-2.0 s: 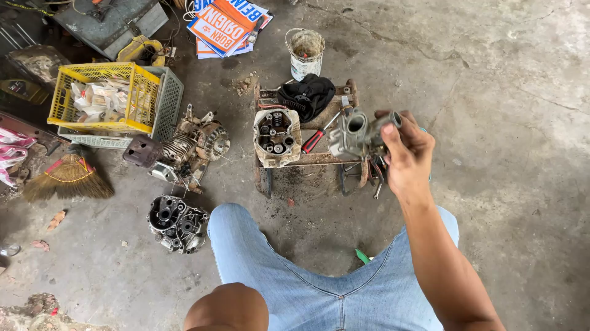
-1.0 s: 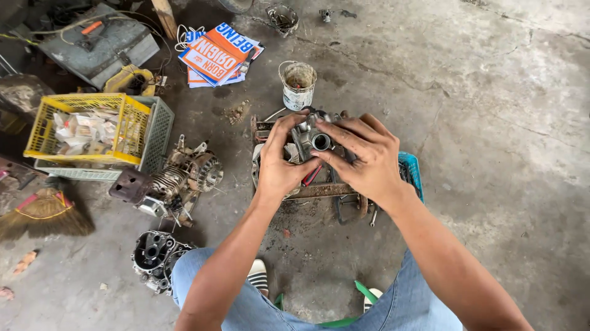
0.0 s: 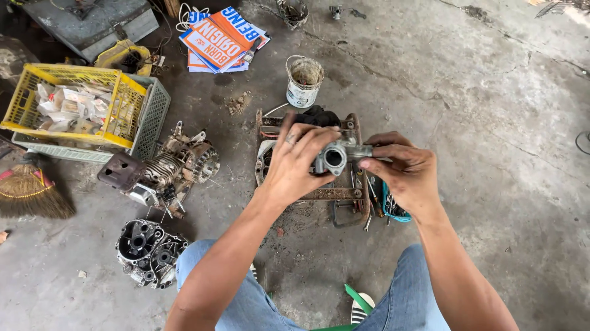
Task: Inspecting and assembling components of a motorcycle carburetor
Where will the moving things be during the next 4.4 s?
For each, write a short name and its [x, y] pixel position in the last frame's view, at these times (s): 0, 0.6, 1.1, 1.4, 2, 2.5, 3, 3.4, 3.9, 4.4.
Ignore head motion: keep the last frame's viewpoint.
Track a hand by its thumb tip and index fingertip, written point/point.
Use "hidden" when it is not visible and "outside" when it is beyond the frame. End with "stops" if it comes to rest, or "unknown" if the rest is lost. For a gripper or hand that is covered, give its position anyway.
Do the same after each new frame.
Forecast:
grey metal carburetor: [338, 155] [335, 159] [329, 157] [332, 156] [335, 170] [332, 171] [321, 148] [323, 153] [318, 159] [325, 152]
left hand: [340, 167]/[338, 131] [339, 176]/[344, 138] [327, 173]/[331, 146] [326, 173]/[334, 154] [335, 194]/[337, 151] [331, 192]/[334, 149] [318, 164]/[323, 155] [328, 174]/[309, 142] [328, 183]/[316, 139] [327, 173]/[318, 139]
right hand: [362, 161]/[368, 154] [386, 164]/[375, 162] [356, 175]/[354, 166] [352, 186]/[351, 184] [363, 186]/[362, 181] [375, 179]/[363, 176] [358, 182]/[339, 163] [367, 179]/[362, 162] [361, 171]/[347, 162] [347, 190]/[343, 167]

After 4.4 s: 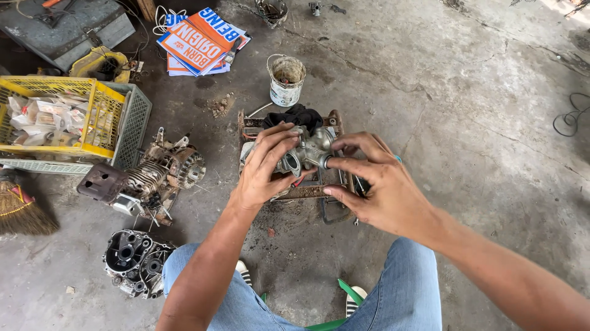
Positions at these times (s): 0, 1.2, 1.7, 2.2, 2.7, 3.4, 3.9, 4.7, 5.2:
grey metal carburetor: [306, 152] [317, 157] [319, 165] [317, 167] [327, 164] [320, 154] [337, 143] [347, 153] [350, 151]
left hand: [310, 172]/[299, 138] [322, 176]/[317, 139] [324, 187]/[317, 145] [321, 187]/[316, 150] [322, 180]/[330, 146] [345, 166]/[306, 139] [360, 175]/[305, 124] [362, 191]/[343, 133] [365, 186]/[340, 125]
right hand: [331, 188]/[326, 166] [357, 166]/[360, 164] [360, 173]/[355, 175] [353, 175]/[342, 174] [361, 160]/[351, 169] [342, 136]/[341, 134] [348, 117]/[338, 110] [356, 122]/[356, 124] [368, 132]/[363, 125]

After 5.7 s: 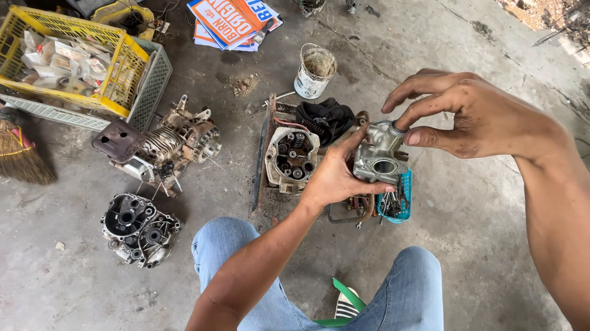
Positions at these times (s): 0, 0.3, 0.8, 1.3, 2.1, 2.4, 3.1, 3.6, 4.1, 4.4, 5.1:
grey metal carburetor: [381, 154] [379, 155] [366, 151] [372, 156] [365, 154] [369, 156] [372, 163] [381, 171] [367, 158] [366, 154] [362, 152]
left hand: [389, 190]/[373, 128] [389, 191]/[371, 125] [384, 177]/[368, 127] [387, 184]/[373, 132] [374, 166]/[372, 141] [381, 183]/[366, 137] [384, 199]/[370, 138] [386, 206]/[378, 144] [380, 189]/[366, 134] [379, 189]/[363, 130] [377, 190]/[355, 120]
right hand: [410, 148]/[400, 134] [395, 156]/[397, 144] [373, 143]/[379, 136] [389, 146]/[388, 139] [371, 120]/[379, 133] [380, 123]/[382, 138] [382, 141]/[378, 141] [392, 150]/[396, 153] [376, 135]/[385, 130] [381, 135]/[383, 131] [386, 151]/[386, 139]

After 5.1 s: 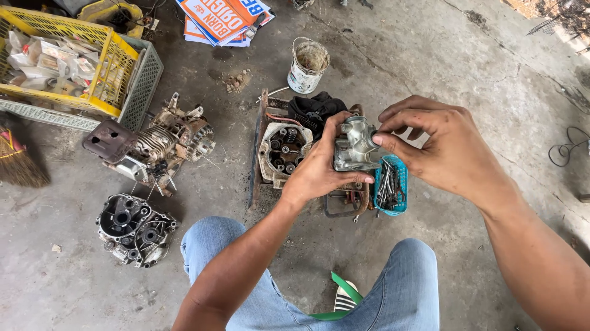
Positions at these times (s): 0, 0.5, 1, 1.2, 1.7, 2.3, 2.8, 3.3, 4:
grey metal carburetor: [356, 147] [357, 150] [359, 160] [356, 160] [353, 154] [346, 155] [359, 158] stops
left hand: [372, 186]/[348, 114] [368, 189]/[357, 124] [359, 194]/[365, 141] [360, 189]/[361, 135] [362, 193]/[353, 129] [362, 188]/[345, 125] [365, 193]/[366, 134] stops
right hand: [380, 146]/[379, 133] [378, 137]/[378, 143] [404, 136]/[380, 158] [387, 157]/[363, 160] [379, 171]/[367, 164] [362, 203]/[375, 173] [387, 196]/[356, 151] [393, 188]/[384, 163] [398, 134]/[367, 127]

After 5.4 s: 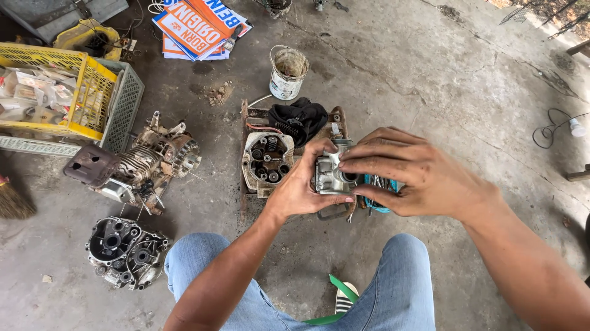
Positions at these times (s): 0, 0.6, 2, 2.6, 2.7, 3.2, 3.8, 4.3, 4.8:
grey metal carburetor: [335, 170] [335, 173] [335, 175] [337, 175] [337, 172] [342, 158] stops
left hand: [349, 204]/[331, 147] [348, 206]/[331, 151] [346, 202]/[328, 156] [348, 211]/[339, 146] [348, 210]/[339, 138] [353, 195]/[336, 136] [346, 191]/[332, 137] [347, 188]/[332, 132] [351, 188]/[334, 129]
right hand: [362, 194]/[345, 166] [360, 194]/[353, 182] [365, 197]/[360, 166] [360, 191]/[346, 159] [358, 179]/[347, 153] [357, 141]/[356, 117] [354, 130]/[359, 141] [374, 109]/[344, 136] [350, 115]/[368, 133]

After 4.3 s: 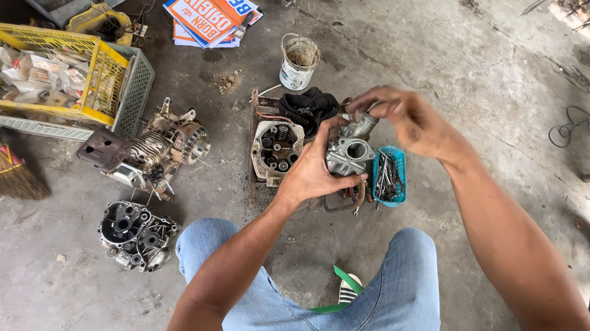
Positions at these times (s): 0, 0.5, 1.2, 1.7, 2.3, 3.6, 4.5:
grey metal carburetor: [351, 148] [353, 149] [349, 149] [354, 142] [334, 166] [279, 113] [300, 100]
left hand: [358, 182]/[344, 124] [362, 182]/[347, 121] [357, 180]/[339, 119] [366, 186]/[341, 120] [350, 189]/[329, 142] [310, 137]/[262, 90] [328, 119]/[289, 91]
right hand: [390, 99]/[357, 128] [364, 107]/[381, 125] [363, 137]/[352, 115] [360, 128]/[375, 120] [367, 194]/[371, 173] [338, 140]/[337, 135] [316, 117]/[322, 118]

